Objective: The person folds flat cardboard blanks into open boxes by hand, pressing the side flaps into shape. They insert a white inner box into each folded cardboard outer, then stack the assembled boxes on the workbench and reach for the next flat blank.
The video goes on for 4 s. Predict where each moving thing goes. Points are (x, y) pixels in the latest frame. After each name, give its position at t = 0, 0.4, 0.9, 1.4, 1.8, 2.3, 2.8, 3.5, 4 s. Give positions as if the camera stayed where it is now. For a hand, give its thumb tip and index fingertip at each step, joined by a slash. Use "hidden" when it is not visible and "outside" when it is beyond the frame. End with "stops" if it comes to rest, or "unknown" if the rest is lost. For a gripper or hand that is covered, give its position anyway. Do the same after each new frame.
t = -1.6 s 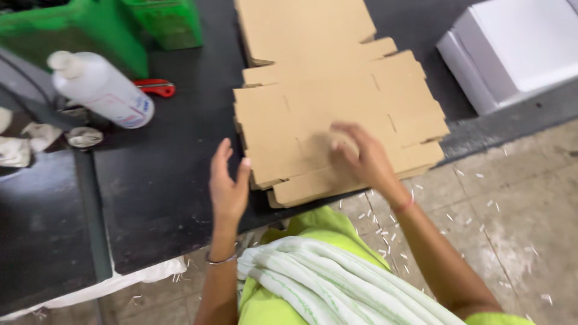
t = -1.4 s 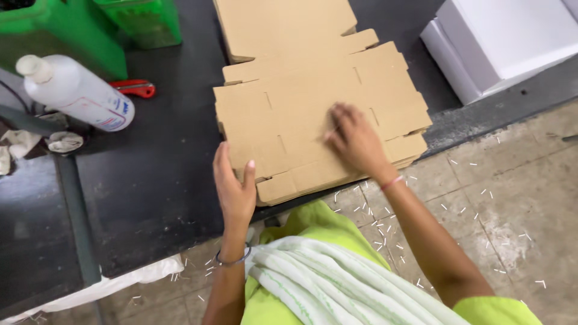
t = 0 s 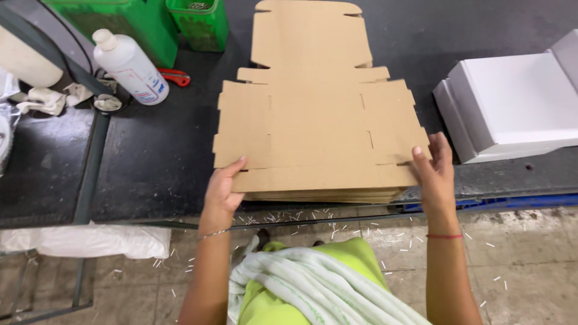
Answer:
brown and white cardboard box blank: (314, 101) (308, 106) (303, 103) (304, 105) (305, 104) (306, 108) (303, 104) (303, 108) (296, 106)
left hand: (243, 159)/(246, 153) (264, 160)/(255, 147) (311, 180)/(296, 145) (265, 91)/(254, 93) (270, 100)/(258, 84) (287, 108)/(281, 96) (263, 80)/(264, 90) (232, 77)/(242, 80) (278, 231)/(274, 202)
right hand: (420, 152)/(436, 137) (380, 161)/(382, 149) (298, 174)/(324, 144) (358, 88)/(352, 102) (341, 102)/(354, 89) (324, 108)/(339, 94) (338, 78)/(337, 92) (407, 79)/(376, 87) (315, 224)/(320, 212)

